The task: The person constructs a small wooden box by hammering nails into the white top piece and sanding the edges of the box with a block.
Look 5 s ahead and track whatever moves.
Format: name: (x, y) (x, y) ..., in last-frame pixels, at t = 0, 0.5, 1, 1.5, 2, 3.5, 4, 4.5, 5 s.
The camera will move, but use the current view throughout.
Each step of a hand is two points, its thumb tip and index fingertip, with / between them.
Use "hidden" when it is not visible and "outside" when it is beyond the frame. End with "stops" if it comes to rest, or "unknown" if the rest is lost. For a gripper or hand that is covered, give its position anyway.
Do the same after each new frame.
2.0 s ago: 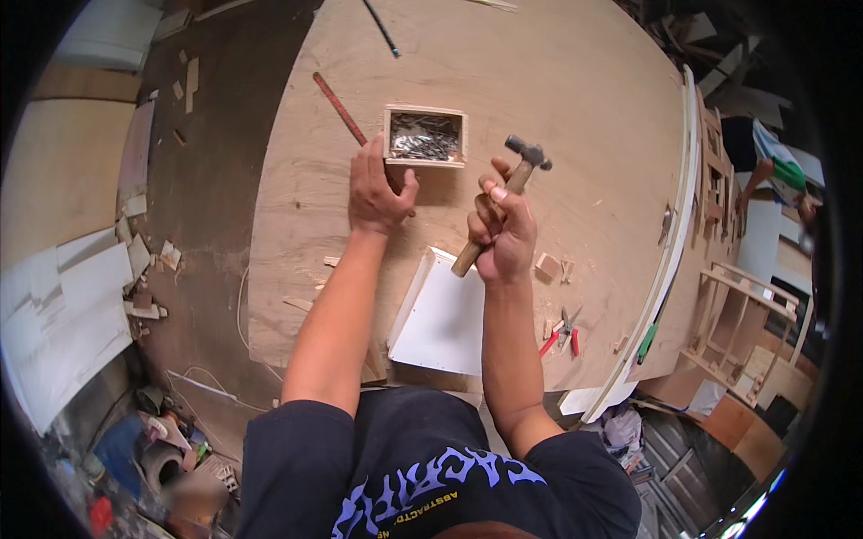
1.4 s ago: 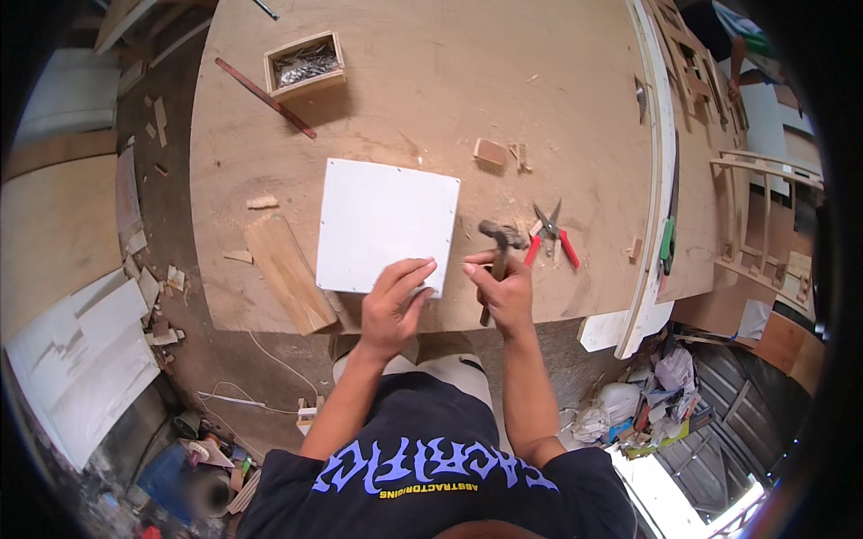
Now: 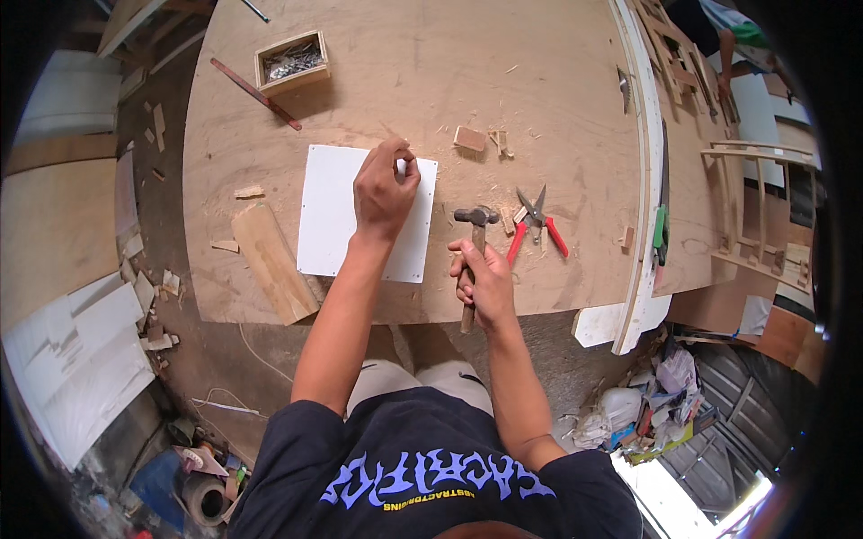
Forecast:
ball-peen hammer with wooden handle: (476, 253) (477, 216) (441, 179) (442, 181) (449, 176) (468, 186) (448, 175) (450, 179) (444, 189)
small metal nail: (409, 152) (403, 160) (398, 161) (402, 162) (397, 164) (379, 161) stops
left hand: (409, 160)/(404, 143) (413, 158)/(400, 144) (411, 156)/(393, 145) (409, 163)/(391, 152) (413, 157)/(398, 148) (391, 159)/(378, 137) (403, 158)/(386, 142) stops
right hand: (467, 241)/(450, 247) (463, 212)/(457, 201) (436, 178)/(435, 141) (437, 179)/(441, 140) (436, 179)/(442, 140) (458, 194)/(461, 168) (444, 180)/(444, 148) (444, 187)/(446, 159) (439, 195)/(443, 164)

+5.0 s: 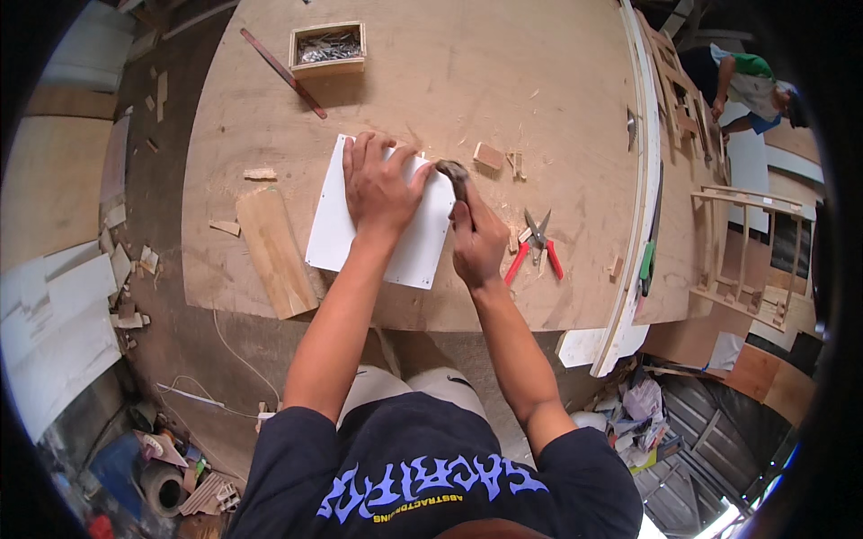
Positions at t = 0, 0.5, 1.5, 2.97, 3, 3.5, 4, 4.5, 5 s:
ball-peen hammer with wooden handle: (464, 199) (477, 193) (489, 186) (466, 187) (470, 184) (472, 182) (471, 186) (470, 198) (377, 61)
left hand: (430, 165)/(414, 150) (424, 160)/(415, 146) (392, 164)/(401, 134) (391, 168)/(399, 140) (391, 170)/(399, 142) (390, 172)/(400, 140) (392, 176)/(398, 140) (387, 186)/(400, 145) (281, 74)/(286, 54)
right hand: (458, 204)/(466, 175) (469, 196)/(476, 167) (471, 196)/(481, 163) (463, 188)/(472, 155) (466, 188)/(475, 155) (461, 189)/(470, 154) (462, 188)/(473, 155) (456, 199)/(464, 186) (349, 68)/(371, 66)

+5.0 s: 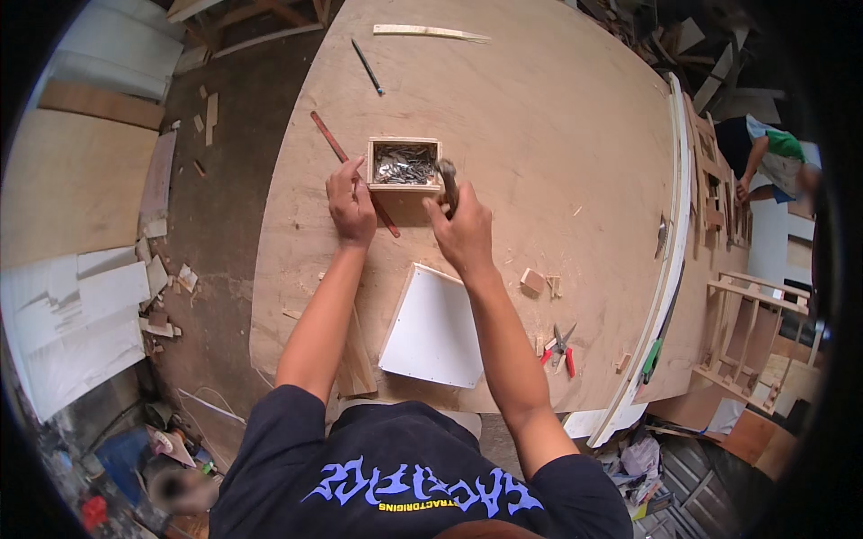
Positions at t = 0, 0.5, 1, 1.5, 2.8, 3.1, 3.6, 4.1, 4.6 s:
ball-peen hammer with wooden handle: (452, 195) (418, 159) (412, 160) (415, 160) (503, 264) (512, 334) (479, 339) (519, 343) (506, 338)
small metal nail: hidden hidden hidden hidden hidden (479, 322) (455, 343) (449, 286) (448, 286)
left hand: (357, 181)/(362, 161) (365, 185)/(368, 168) (370, 185)/(372, 169) (368, 185)/(370, 169) (362, 176)/(362, 159) (405, 289)/(409, 275) (444, 338)/(449, 329) (441, 278)/(438, 268) (439, 275)/(432, 271)
right hand: (426, 199)/(445, 197) (401, 171)/(416, 161) (399, 173)/(411, 162) (404, 169)/(412, 160) (469, 246)/(493, 250) (481, 322)/(488, 321) (456, 341)/(460, 333) (500, 336)/(502, 334) (498, 331)/(491, 317)

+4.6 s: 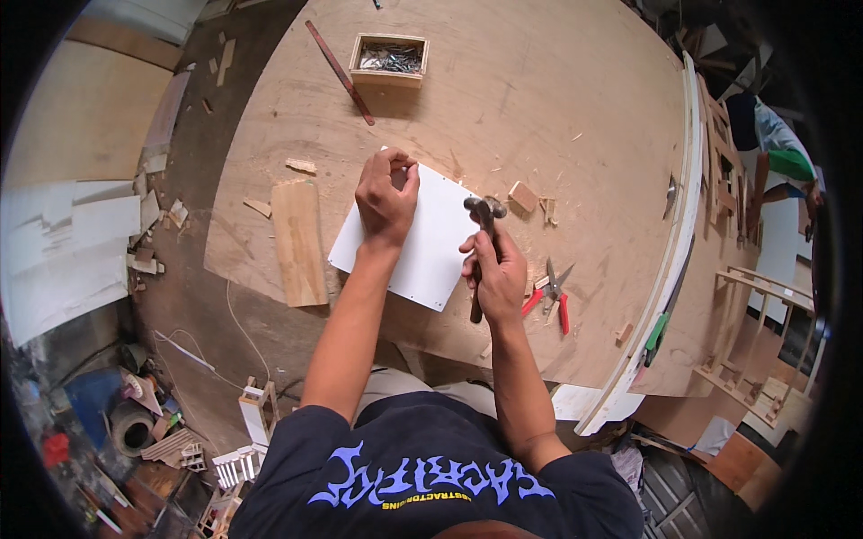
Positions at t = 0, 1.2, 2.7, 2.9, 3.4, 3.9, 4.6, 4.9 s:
ball-peen hammer with wooden handle: (485, 247) (458, 180) (455, 185) (445, 184) (454, 183) (453, 180) (458, 174) (446, 179)
left hand: (412, 168)/(403, 157) (409, 165)/(398, 145) (382, 168)/(378, 128) (383, 169)/(379, 129) (381, 177)/(378, 129) (382, 180)/(374, 131) stops
right hand: (475, 233)/(468, 220) (446, 181)/(453, 146) (445, 191)/(444, 163) (440, 186)/(437, 160) (444, 186)/(444, 157) (441, 182)/(442, 148) (445, 174)/(450, 138) (437, 181)/(442, 149)

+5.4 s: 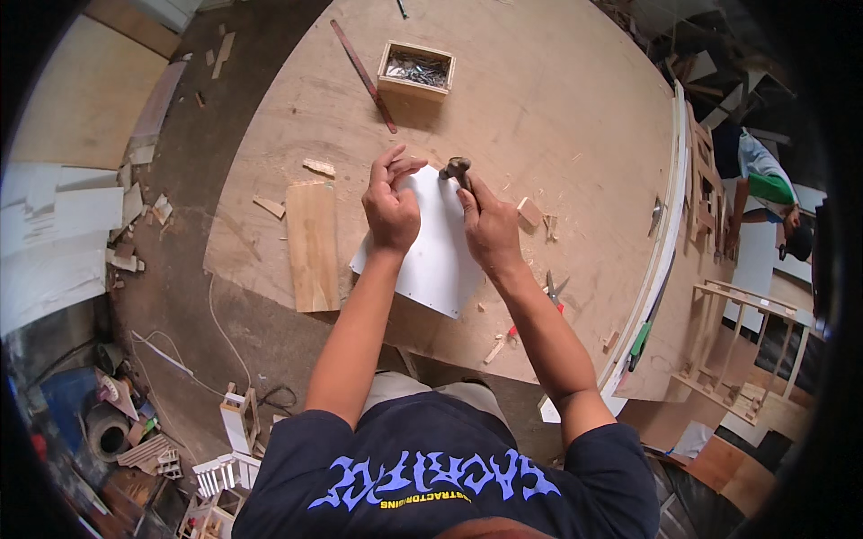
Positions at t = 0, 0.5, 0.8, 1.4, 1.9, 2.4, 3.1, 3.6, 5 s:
ball-peen hammer with wooden handle: (469, 194) (461, 197) (496, 222) (497, 254) (501, 193) (449, 68) (426, 80) (420, 75) (511, 193)
wooden box with white top panel: (426, 240) (424, 239) (418, 239) (426, 214) (418, 205) stops
left hand: (399, 194)/(400, 149) (395, 200)/(393, 159) (380, 269)/(349, 249) (368, 156)/(375, 146) (364, 109)/(373, 111) (382, 93)/(377, 77) (387, 96)/(379, 82) (388, 99)/(380, 83) (357, 81)/(361, 72)
right hand: (459, 193)/(463, 165) (453, 199)/(459, 176) (484, 221)/(492, 204) (482, 250)/(488, 243) (485, 183)/(488, 190) (432, 71)/(443, 72) (414, 84)/(424, 82) (406, 80)/(415, 77) (471, 174)/(488, 175)

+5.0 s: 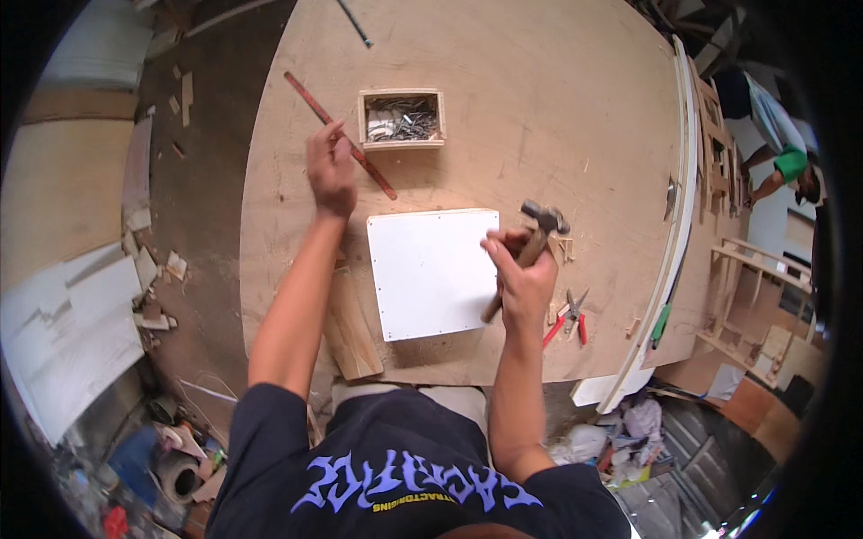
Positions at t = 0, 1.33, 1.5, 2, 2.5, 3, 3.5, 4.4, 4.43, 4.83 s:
ball-peen hammer with wooden handle: (527, 255) (525, 305) (527, 303) (523, 256) (497, 235) (498, 236) (502, 238) (526, 236) (504, 230) (513, 236)
left hand: (340, 142)/(341, 126) (464, 208)/(467, 197) (459, 209)/(453, 196) (459, 208)/(452, 202) (463, 210)/(446, 202) (462, 209)/(444, 202) (432, 217)/(421, 194) (427, 220)/(429, 194) stops
right hand: (485, 241)/(502, 234) (526, 306)/(520, 281) (528, 305)/(521, 278) (517, 271)/(510, 240) (496, 254)/(500, 217) (496, 253)/(500, 218) (504, 253)/(509, 215) stops

